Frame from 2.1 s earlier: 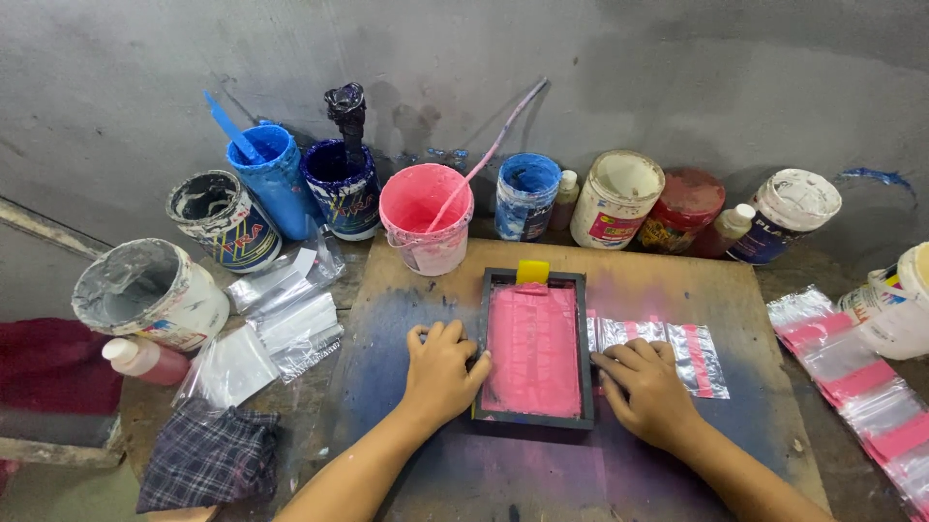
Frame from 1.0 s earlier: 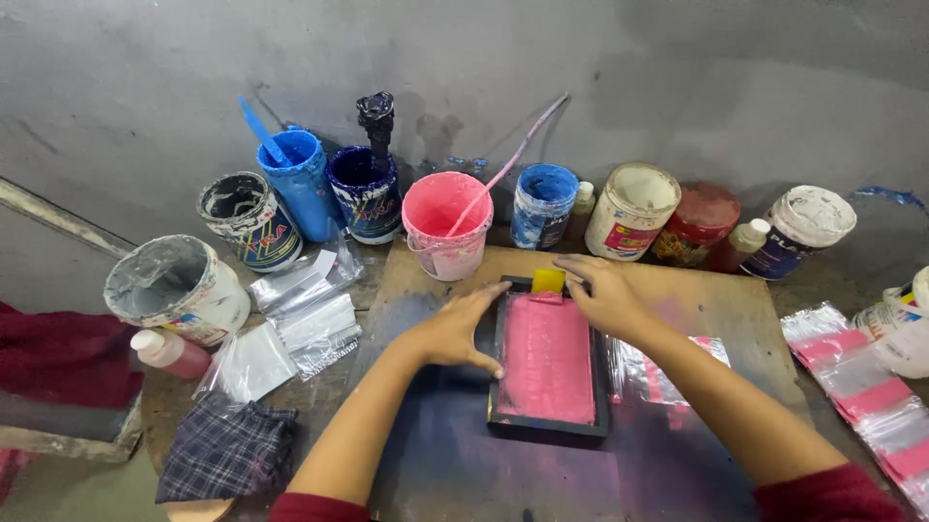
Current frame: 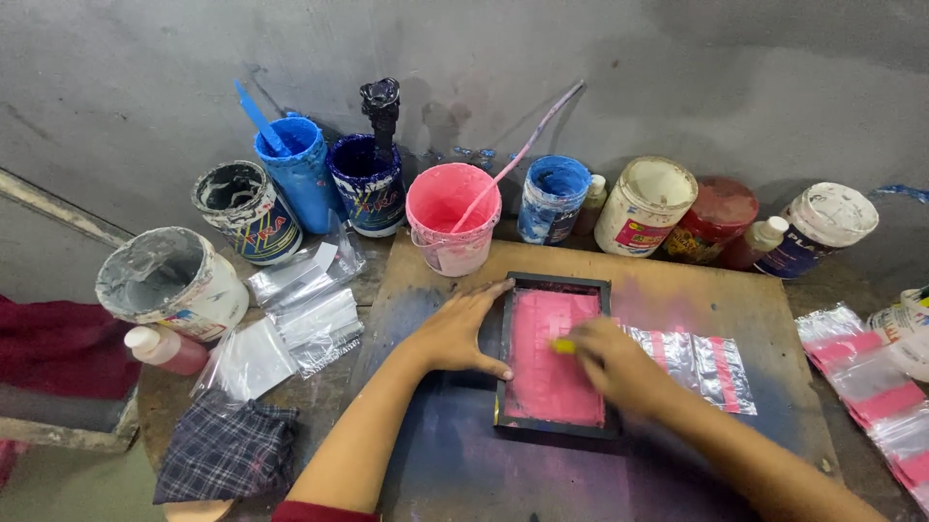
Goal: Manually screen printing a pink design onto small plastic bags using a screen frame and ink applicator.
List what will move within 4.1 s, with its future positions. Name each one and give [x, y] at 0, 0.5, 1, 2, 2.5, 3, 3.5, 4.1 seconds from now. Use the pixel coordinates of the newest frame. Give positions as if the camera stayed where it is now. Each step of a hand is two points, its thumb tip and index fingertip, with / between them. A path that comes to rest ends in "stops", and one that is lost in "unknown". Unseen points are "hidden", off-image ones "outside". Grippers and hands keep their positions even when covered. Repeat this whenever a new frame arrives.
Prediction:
yellow squeegee: [563, 345] [562, 361] [565, 309] [545, 318] [534, 382] [556, 300] [561, 395] [572, 299]
right hand: [582, 355]/[559, 341] [594, 372]/[562, 354] [579, 316]/[566, 308] [561, 322]/[544, 319] [565, 382]/[529, 379] [573, 304]/[549, 297] [591, 400]/[558, 385] [582, 302]/[570, 297]

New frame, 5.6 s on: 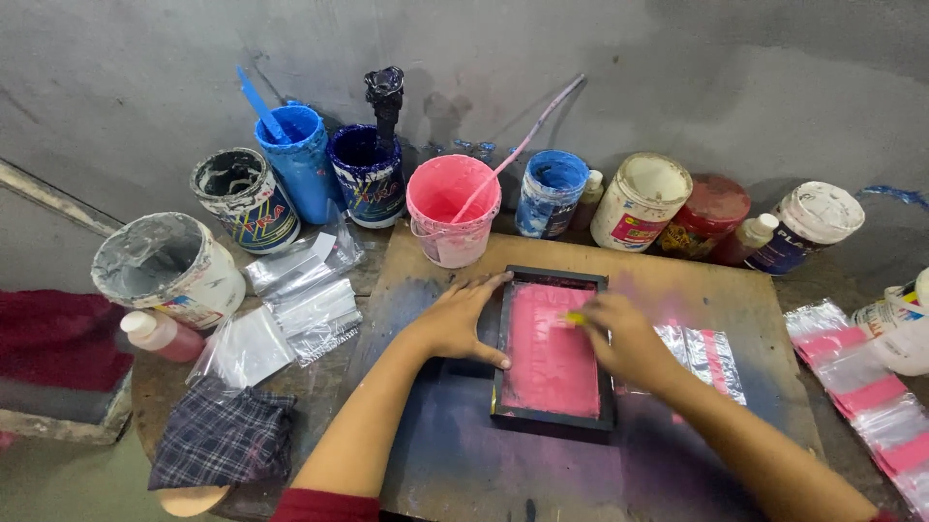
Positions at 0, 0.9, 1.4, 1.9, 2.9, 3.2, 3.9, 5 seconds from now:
yellow squeegee: [575, 318] [575, 366] [558, 358] [554, 299] [536, 286] [532, 351] [560, 289] [573, 316]
right hand: [588, 328]/[575, 313] [598, 376]/[570, 367] [578, 364]/[557, 358] [564, 307]/[553, 301] [551, 292]/[534, 288] [557, 357]/[530, 346] [567, 293]/[557, 288] [584, 319]/[573, 316]

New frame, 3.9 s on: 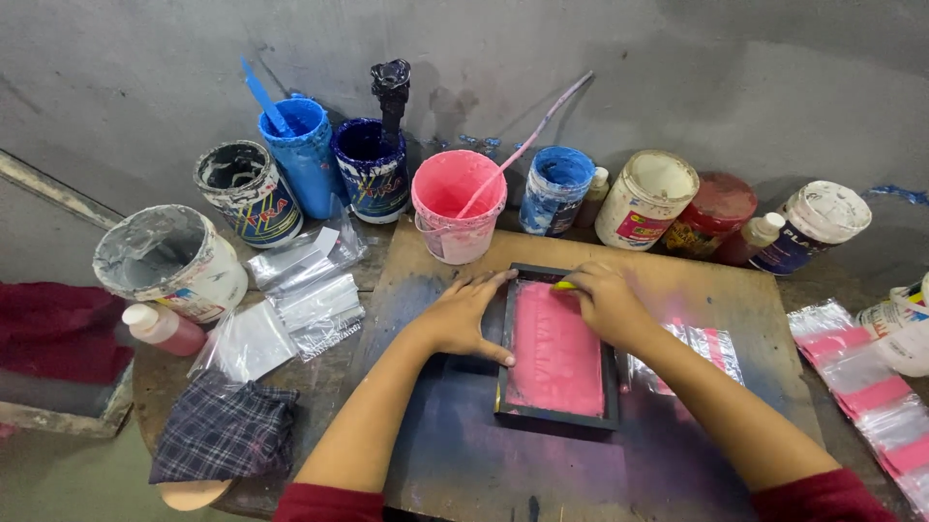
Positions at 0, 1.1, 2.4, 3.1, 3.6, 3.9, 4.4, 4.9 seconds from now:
yellow squeegee: [565, 286] [580, 311] [582, 286] [725, 366] stops
left hand: [525, 371]/[507, 270] [522, 370]/[509, 270] [523, 375]/[511, 273] [522, 364]/[486, 352] [517, 358]/[489, 369] [520, 357]/[491, 369] [509, 361]/[478, 368] [503, 359]/[475, 368]
right hand: [571, 290]/[562, 285] [588, 317]/[576, 313] [578, 263]/[572, 254] [656, 379]/[642, 369] [648, 380]/[636, 375] [648, 381]/[636, 377] [650, 384]/[634, 372] [650, 384]/[631, 371]

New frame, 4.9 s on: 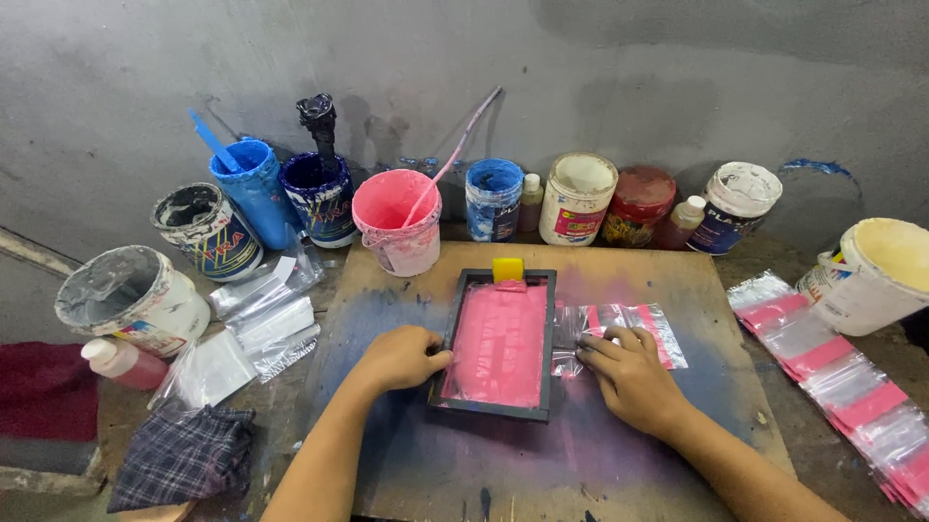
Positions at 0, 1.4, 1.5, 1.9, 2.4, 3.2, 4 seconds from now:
black screen frame with pink mesh: [498, 344] [457, 326] [444, 333] [381, 379] [362, 349] [352, 335] [352, 335]
strip of clear plastic bags with pink bands: [601, 332] [601, 332] [601, 332] [601, 332] [601, 332] [601, 332] [576, 343]
left hand: [449, 357]/[424, 368] [415, 339]/[386, 363] [401, 348]/[370, 376] [320, 398]/[295, 423] [301, 366]/[290, 386] [411, 334]/[404, 329] [468, 312]/[463, 306]
right hand: [596, 367]/[577, 357] [595, 362]/[587, 353] [599, 360]/[588, 350] [526, 420]/[491, 402] [439, 401]/[429, 396] [676, 314]/[663, 302] [663, 307]/[661, 305]

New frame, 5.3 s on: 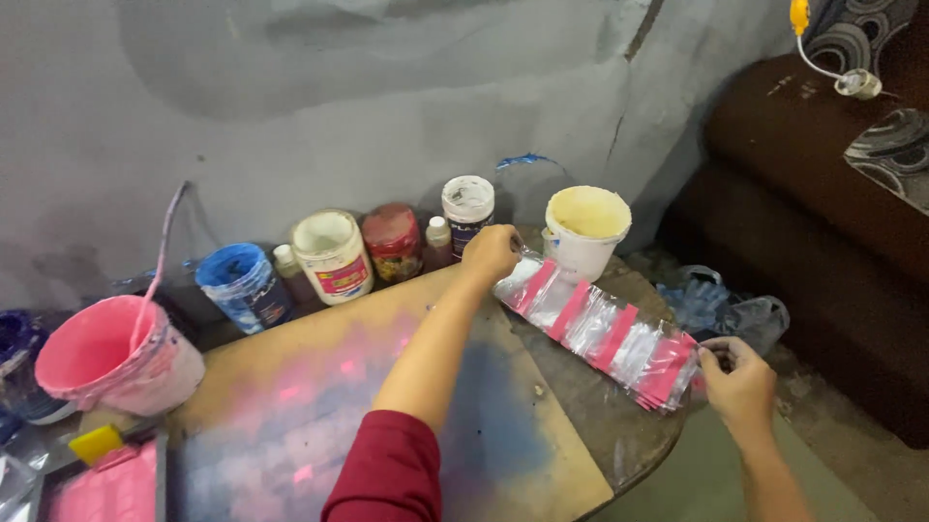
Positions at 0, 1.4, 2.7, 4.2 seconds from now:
dark plaid cloth: outside outside [237, 327] [428, 288]
left hand: [509, 256]/[520, 248] [153, 471]/[146, 437] [123, 457]/[122, 384] [377, 330]/[402, 326]
right hand: [705, 352]/[700, 352] [343, 469]/[329, 459] [241, 370]/[191, 366] [437, 315]/[412, 320]

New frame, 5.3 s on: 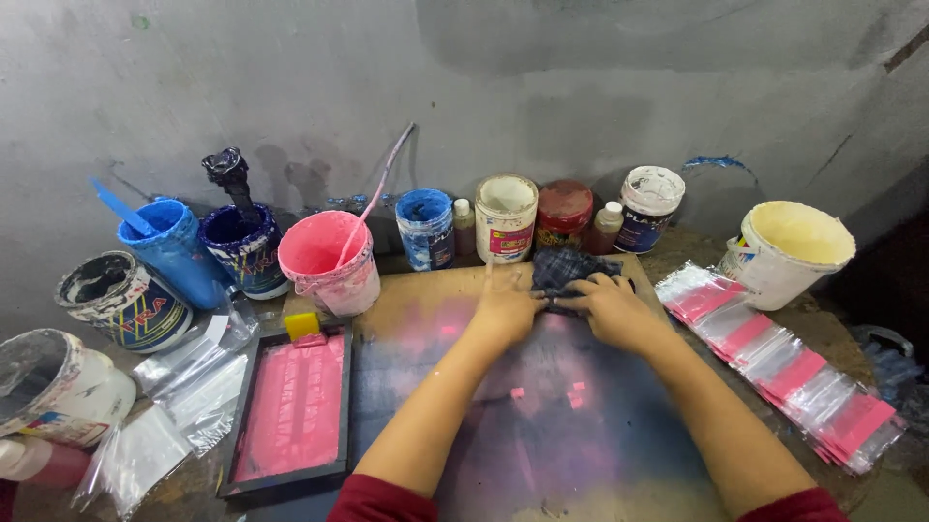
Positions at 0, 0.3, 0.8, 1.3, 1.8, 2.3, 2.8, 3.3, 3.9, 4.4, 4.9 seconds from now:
dark plaid cloth: [575, 276] [565, 301] [570, 280] [523, 296] [517, 284] [516, 294] [518, 298] [524, 282] [478, 306] [472, 296] [485, 311]
left hand: [523, 308]/[546, 302] [525, 336]/[543, 335] [522, 306]/[532, 303] [474, 333]/[480, 325] [466, 321]/[483, 313] [466, 338]/[491, 331] [474, 339]/[489, 331] [469, 310]/[488, 303] [428, 325]/[433, 328] [423, 326]/[428, 326] [437, 334]/[439, 330]
right hand: [585, 310]/[563, 310] [595, 331]/[569, 338] [580, 307]/[552, 307] [533, 323]/[503, 326] [531, 315]/[504, 318] [524, 334]/[503, 334] [539, 334]/[510, 344] [517, 315]/[498, 309] [468, 347]/[451, 349] [475, 330]/[452, 338] [460, 356]/[463, 359]

